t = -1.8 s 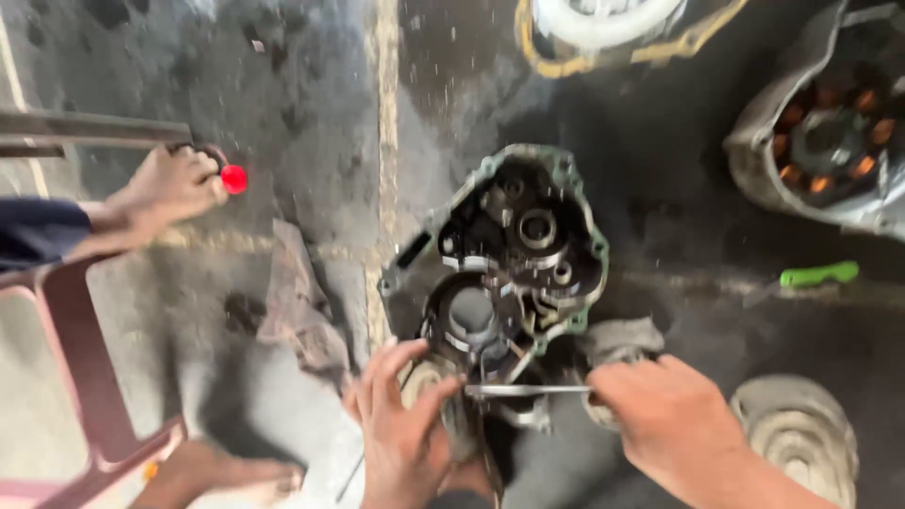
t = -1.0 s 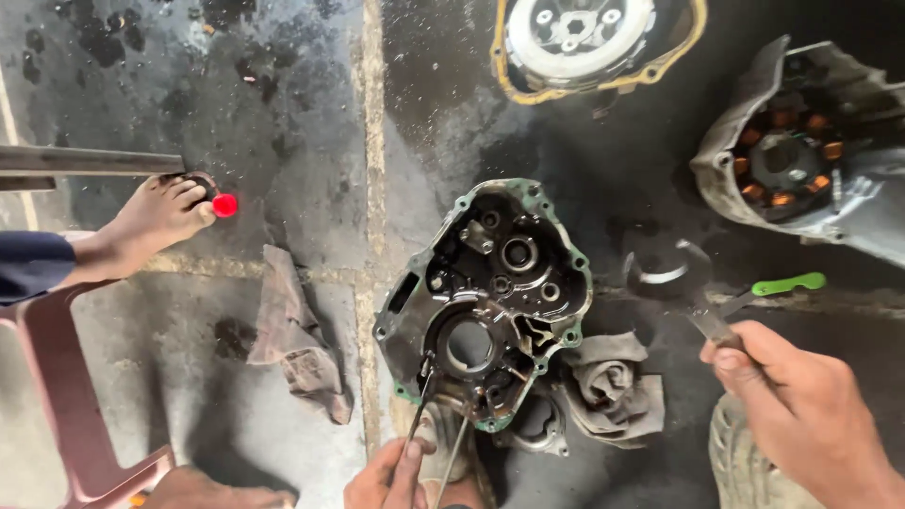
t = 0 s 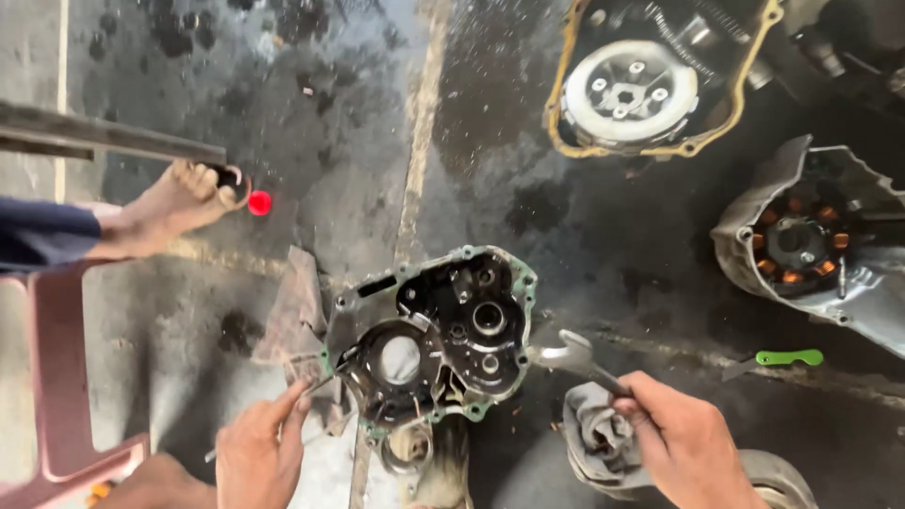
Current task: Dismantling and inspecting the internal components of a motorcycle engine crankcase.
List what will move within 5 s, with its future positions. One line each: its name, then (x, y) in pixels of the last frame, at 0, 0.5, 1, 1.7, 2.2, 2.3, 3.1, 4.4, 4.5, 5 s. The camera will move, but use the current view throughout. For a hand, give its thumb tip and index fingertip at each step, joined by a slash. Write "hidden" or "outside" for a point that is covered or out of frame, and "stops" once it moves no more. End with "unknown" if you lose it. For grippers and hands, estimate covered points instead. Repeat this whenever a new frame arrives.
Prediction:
open-end steel wrench: (597, 372) (589, 380) (596, 365) (592, 352) (579, 368) (594, 362) (582, 392) (581, 372) (581, 379) (582, 366)
left hand: (306, 412)/(306, 391) (346, 453)/(300, 381) (301, 440)/(311, 386) (300, 430)/(310, 388) (296, 439)/(306, 377) (304, 443)/(312, 379) (296, 400)/(303, 360) (294, 430)/(308, 374) (293, 426)/(308, 375) (300, 434)/(314, 376)
right hand: (625, 412)/(614, 393) (609, 410)/(612, 394) (615, 396)/(616, 380) (622, 385)/(623, 370) (621, 389)/(622, 373) (620, 391)/(619, 370) (619, 417)/(622, 396) (617, 404)/(616, 390) (612, 403)/(613, 391) (617, 398)/(613, 386)

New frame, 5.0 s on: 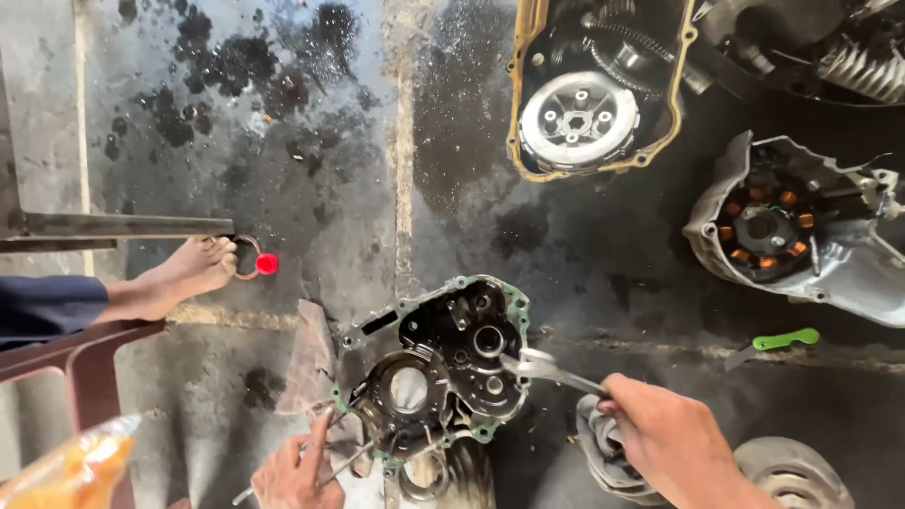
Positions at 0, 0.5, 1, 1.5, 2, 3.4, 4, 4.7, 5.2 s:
open-end steel wrench: (577, 380) (573, 379) (589, 374) (579, 376) (577, 373) (575, 379) (572, 373) (574, 388) (640, 324)
crankcase half with green gasket and long studs: (434, 369) (430, 372) (433, 375) (432, 368) (432, 367) (434, 369) (432, 368) (432, 371) (415, 366)
left hand: (318, 476)/(327, 416) (313, 477)/(324, 417) (315, 472)/(327, 415) (315, 470)/(325, 409) (313, 467)/(323, 409) (313, 461)/(321, 406) (310, 456)/(323, 405) (311, 466)/(323, 405) (518, 389)/(494, 372)
right hand: (613, 408)/(607, 397) (615, 400)/(616, 390) (618, 398)/(622, 388) (617, 397)/(615, 382) (616, 394)/(615, 380) (616, 394)/(613, 381) (615, 391)/(614, 381) (610, 394)/(614, 383) (652, 351)/(661, 359)

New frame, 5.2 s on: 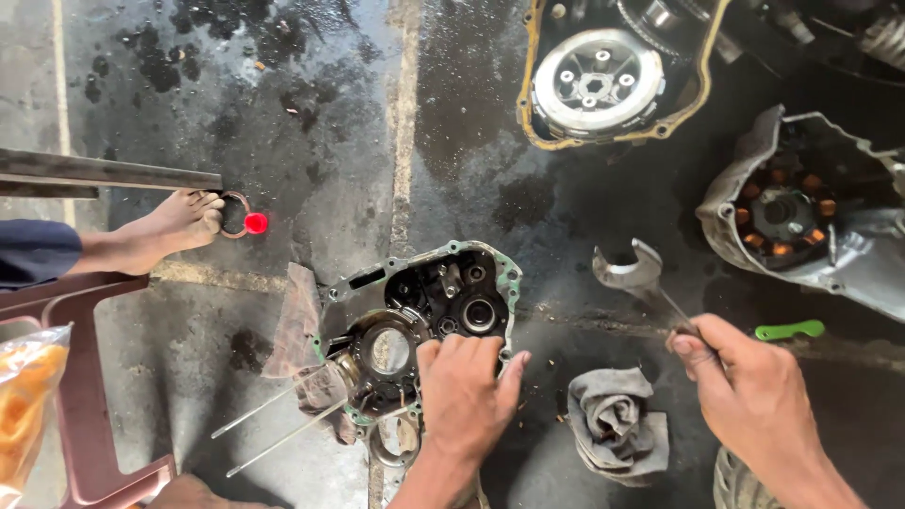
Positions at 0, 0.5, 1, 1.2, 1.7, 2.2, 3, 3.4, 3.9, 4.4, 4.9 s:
open-end steel wrench: (665, 304) (660, 311) (613, 324) (577, 298) (593, 286) (584, 287) (676, 288) (654, 303) (645, 308) (646, 317) (641, 319)
left hand: (527, 365)/(502, 345) (520, 340)/(506, 339) (521, 334)/(511, 349) (538, 339)/(507, 317) (524, 336)/(513, 326) (525, 341)/(515, 335) (527, 287)/(501, 284) (524, 283)/(508, 275) (531, 285)/(520, 299) (518, 296)/(500, 283) (396, 287)/(340, 259)
right hand: (676, 333)/(684, 342) (671, 341)/(680, 351) (641, 348)/(646, 347) (623, 319)/(616, 308) (631, 313)/(632, 311) (628, 309)/(630, 307) (688, 321)/(690, 330) (665, 335)/(677, 344) (654, 341)/(667, 353) stops

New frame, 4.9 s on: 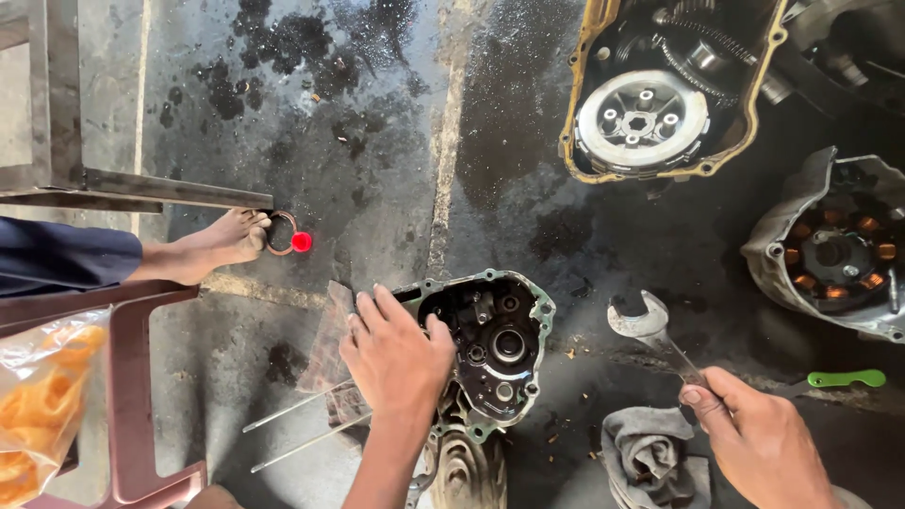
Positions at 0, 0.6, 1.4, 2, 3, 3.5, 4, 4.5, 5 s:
open-end steel wrench: (673, 355) (676, 353) (678, 349) (686, 348) (685, 343) (667, 353) (644, 333) (608, 351) (626, 330)
left hand: (433, 311)/(382, 282) (344, 306)/(327, 283) (390, 321)/(361, 322) (359, 324)/(362, 323) (348, 341)/(357, 329) (374, 336)/(366, 328) (367, 355)/(368, 328) (363, 350)/(364, 311) (360, 350)/(363, 305)
right hand: (686, 385)/(699, 396) (685, 385)/(701, 395) (692, 387)/(700, 392) (692, 380)/(704, 393) (693, 378)/(703, 395) (680, 384)/(695, 398) (662, 361)/(675, 365) (652, 366)/(645, 354) (647, 359)/(659, 355)

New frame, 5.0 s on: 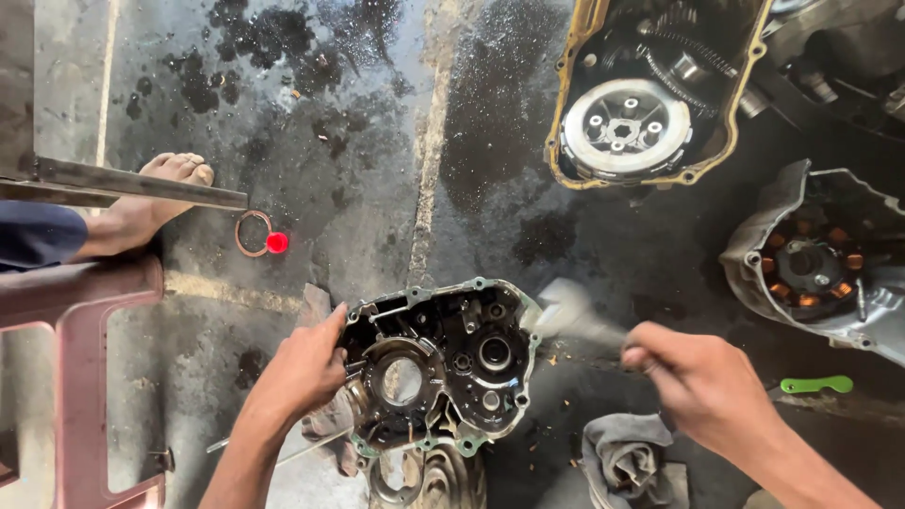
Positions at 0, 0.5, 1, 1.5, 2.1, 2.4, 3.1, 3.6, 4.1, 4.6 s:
open-end steel wrench: (601, 331) (617, 328) (613, 329) (594, 354) (628, 341) (592, 361) (593, 368) (635, 347) (604, 336) (587, 358)
right hand: (620, 359)/(632, 355) (635, 368)/(626, 351) (652, 367)/(641, 361) (647, 372)/(646, 363) (658, 378)/(643, 361) (656, 386)/(642, 370) (646, 392)/(636, 382) (654, 389)/(642, 367) (636, 364)/(641, 362) (632, 372)/(632, 367)

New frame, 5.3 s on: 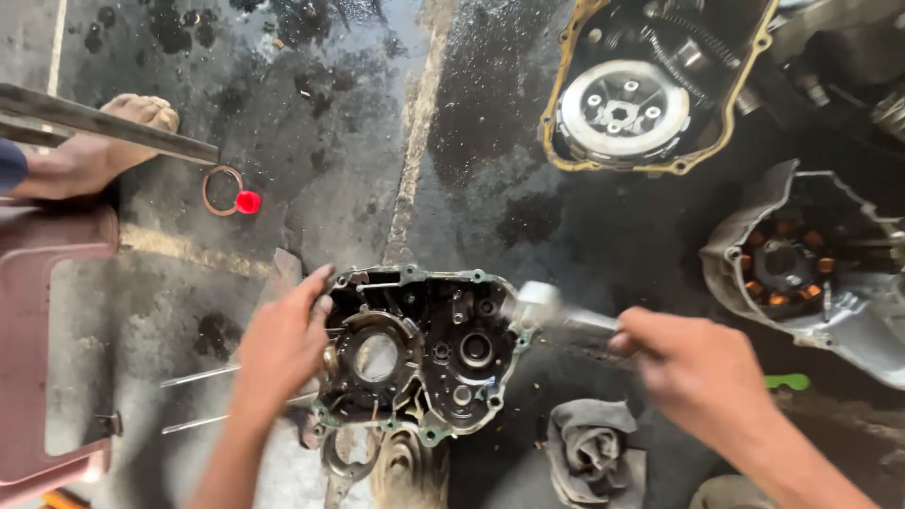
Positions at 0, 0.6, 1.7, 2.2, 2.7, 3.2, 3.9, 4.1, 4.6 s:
open-end steel wrench: (587, 320) (576, 301) (595, 337) (607, 346) (568, 297) (564, 284) (573, 297) (530, 363) (502, 367)
crankcase half with green gasket and long studs: (421, 349) (427, 348) (425, 348) (432, 364) (440, 373) (437, 370) (476, 401) (467, 387) (468, 396)
left hand: (331, 311)/(335, 273) (402, 313)/(321, 283) (395, 306)/(317, 260) (411, 324)/(338, 285) (419, 334)/(349, 312) (414, 337)/(348, 315) (408, 421)/(339, 340) (404, 465)/(342, 353) (371, 486)/(338, 362)
right hand: (629, 345)/(631, 337) (629, 304)/(627, 294) (626, 353)/(639, 350) (626, 372)/(643, 367) (608, 313)/(619, 298) (613, 278)/(610, 269) (578, 345)/(592, 343) (534, 410)/(537, 408) (515, 420)/(520, 397)

